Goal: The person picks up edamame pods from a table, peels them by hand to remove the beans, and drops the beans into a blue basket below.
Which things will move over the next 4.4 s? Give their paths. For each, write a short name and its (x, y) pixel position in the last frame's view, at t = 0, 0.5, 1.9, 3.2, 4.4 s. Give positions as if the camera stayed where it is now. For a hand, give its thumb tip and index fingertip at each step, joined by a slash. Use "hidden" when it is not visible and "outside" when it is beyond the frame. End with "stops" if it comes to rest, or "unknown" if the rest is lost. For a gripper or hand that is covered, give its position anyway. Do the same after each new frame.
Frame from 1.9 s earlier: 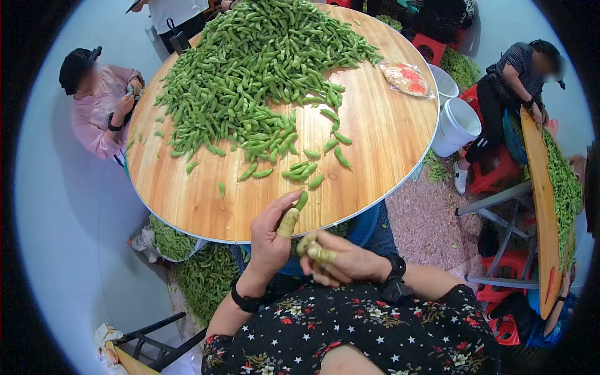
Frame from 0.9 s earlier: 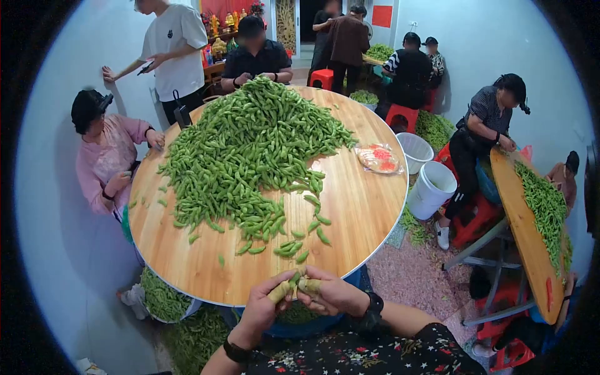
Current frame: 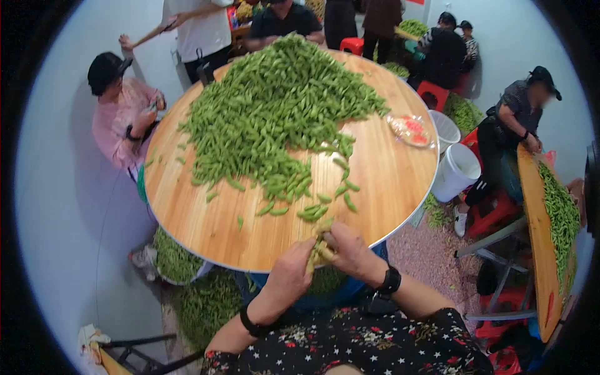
small knife with wooden handle: (328, 246) (330, 242) (318, 265) hidden (323, 260)
green edamame pod: (319, 241) (320, 250) (300, 283) hidden hidden
green edamame pod: (212, 196) (212, 196) (212, 196) hidden (294, 234)
left hand: (308, 261)/(314, 241) (312, 257)/(318, 246) (297, 289)/(300, 281) (272, 250)/(267, 247) (287, 243)/(289, 232)
right hand: (321, 249)/(323, 238) (325, 249)/(329, 243) (308, 277)/(307, 273) outside (315, 266)/(312, 261)

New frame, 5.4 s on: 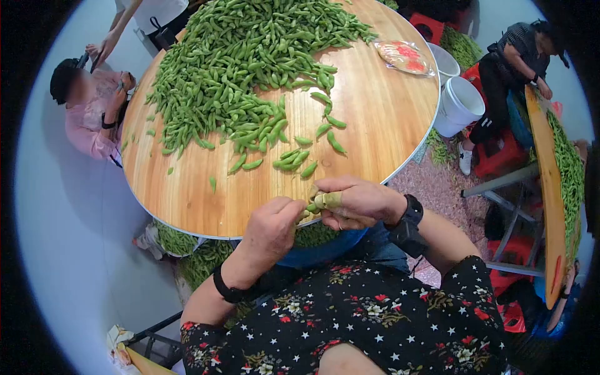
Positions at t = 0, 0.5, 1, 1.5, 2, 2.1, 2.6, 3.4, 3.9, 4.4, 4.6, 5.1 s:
small knife with wooden handle: (334, 209) (328, 197) (324, 201) (329, 192) (320, 179) (314, 172) (314, 178) (312, 200) (313, 203) (314, 203) (317, 213) (320, 221)
green edamame pod: (312, 208) (303, 179) (307, 199) (303, 181) (295, 175) (294, 174) (290, 184) hidden hidden hidden hidden hidden
green edamame pod: (237, 164) (237, 164) (237, 164) (237, 164) (237, 164) (237, 164) (237, 164) (242, 164) (291, 185) (291, 185) (299, 193) (295, 192)
left hand: (299, 215)/(303, 208) (297, 193)/(297, 185) (300, 206)/(300, 198) (291, 200)/(293, 185) (290, 191)/(289, 176) (288, 188)/(288, 179) (289, 194)/(287, 190) (234, 176)/(234, 166) (277, 202)/(284, 181) (276, 204)/(286, 179) (279, 216)/(291, 192) (286, 209)/(285, 195)
right hand: (320, 202)/(321, 214) (317, 186)/(312, 186) (315, 201)/(315, 194) (312, 182)/(311, 185) (301, 176)/(297, 170) (298, 181)/(294, 176) (294, 181)/(294, 184) (302, 205)/(294, 191) (302, 192)/(297, 195) (302, 194)/(296, 194) (306, 203)/(295, 204) (302, 196)/(297, 202)

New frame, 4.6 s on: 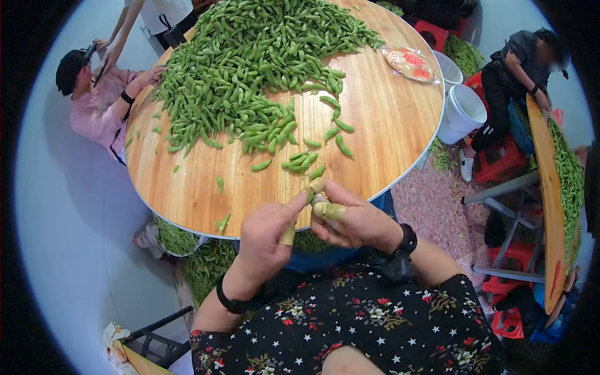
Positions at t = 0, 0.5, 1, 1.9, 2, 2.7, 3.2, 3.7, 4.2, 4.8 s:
small knife with wooden handle: (327, 214) (329, 222) (329, 193) (327, 192) (326, 189) (322, 214) (336, 202) (331, 210) (326, 223) (334, 237)
green edamame pod: hidden hidden hidden hidden hidden hidden (306, 163) (312, 183) (306, 196) (307, 207)
left hand: (289, 216)/(302, 192) (295, 209)/(295, 195) (293, 200)/(296, 195) (295, 207)/(297, 178) (298, 207)/(302, 178) (272, 155)/(269, 144) (292, 177)/(297, 159) (298, 200)/(307, 174) (294, 213)/(300, 186) (298, 218)/(309, 198)
right hand: (316, 203)/(305, 204) (311, 197)/(306, 202) (317, 195)/(321, 186) (309, 199)/(312, 190) (309, 198)/(310, 194) (315, 219)/(315, 216) (326, 189)/(311, 179) (320, 198)/(314, 194) (314, 212)/(303, 206) (316, 213)/(306, 217)

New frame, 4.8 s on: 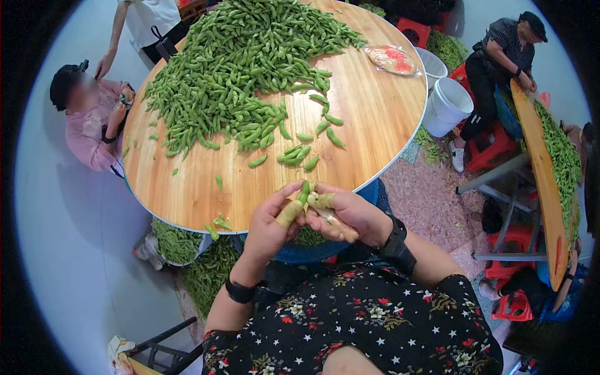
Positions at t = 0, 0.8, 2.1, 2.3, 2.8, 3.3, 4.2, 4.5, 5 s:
small knife with wooden handle: (332, 218) (320, 178) (317, 210) (320, 209) (328, 207) (328, 211) (329, 224) (323, 200) (319, 192)
green edamame pod: (304, 193) (304, 183) (248, 218) hidden hidden hidden hidden hidden hidden
green edamame pod: (258, 161) (258, 161) (258, 161) (258, 161) (289, 179) (306, 185) (303, 195) (303, 193) (307, 202)
left hand: (296, 203)/(305, 185) (289, 204)/(297, 182) (242, 231)/(244, 212) (234, 202)/(234, 182) (287, 190)/(286, 174) (298, 197)/(303, 178) (298, 207)/(300, 195) (291, 198)/(296, 195) (300, 216)/(305, 201)
right hand: (313, 197)/(303, 202) (304, 186)/(314, 170) (314, 219)/(314, 212) (319, 235)/(312, 228) (317, 195)/(314, 208) (315, 194)/(308, 196) (309, 197)/(305, 205) (308, 201)/(316, 199) (312, 198)/(313, 190)

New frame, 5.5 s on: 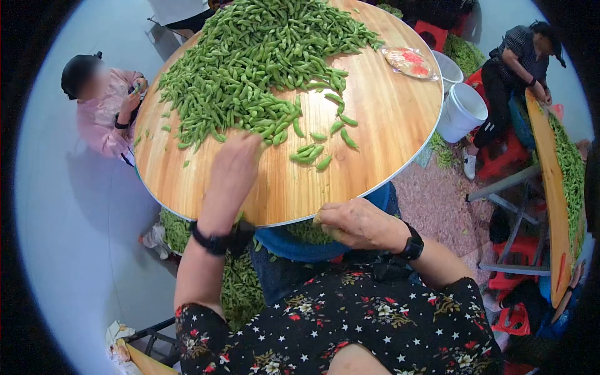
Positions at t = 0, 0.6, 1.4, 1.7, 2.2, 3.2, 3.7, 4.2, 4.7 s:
small knife with wooden handle: (334, 195) (339, 197) (335, 208) (341, 219) (337, 224) (331, 184) (328, 197) (325, 211) (348, 162)
green edamame pod: hidden (298, 168) (318, 180) (315, 196) (317, 192) (316, 187) (277, 246) hidden hidden
left hand: (259, 149)/(257, 142) (286, 175)/(290, 169) (301, 195)/(309, 173) (304, 202)/(312, 188) (316, 208)/(312, 194) (305, 196)/(312, 183) (268, 250)/(271, 239) (251, 150)/(247, 140) (254, 162)/(259, 148)
right hand: (327, 229)/(322, 224) (328, 175)/(310, 171) (325, 188)/(313, 185) (324, 195)/(315, 201) (320, 196)/(317, 204) (320, 191)/(323, 176) (336, 224)/(324, 220) (322, 214)/(318, 206) (339, 161)/(333, 154)

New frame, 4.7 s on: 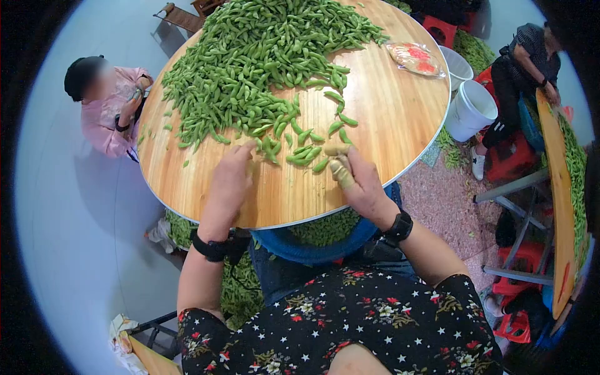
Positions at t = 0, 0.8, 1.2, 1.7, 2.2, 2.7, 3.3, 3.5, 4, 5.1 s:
small knife with wooden handle: (343, 166) (328, 181) (331, 190) (331, 205) (333, 225) (331, 219) (340, 227) (333, 227) (327, 179) (344, 152)
green edamame pod: hidden hidden (307, 163) (311, 179) (315, 199) (310, 192) (313, 198) (309, 192) (312, 177) (327, 163)
left hand: (249, 163)/(254, 149) (264, 173)/(271, 156) (297, 182)/(300, 166) (299, 199)/(305, 171) (304, 219)/(310, 190) (296, 212)/(303, 185) (311, 219)/(306, 195) (309, 208)/(305, 195) (297, 189)/(301, 178) (322, 203)/(315, 175)
right hand: (333, 165)/(327, 157) (322, 178)/(315, 177) (325, 187)/(316, 178) (321, 194)/(308, 185) (317, 209)/(311, 212) (316, 203)/(312, 206) (320, 200)/(314, 205) (316, 199)/(310, 205) (313, 183)/(318, 174) (330, 162)/(330, 160)

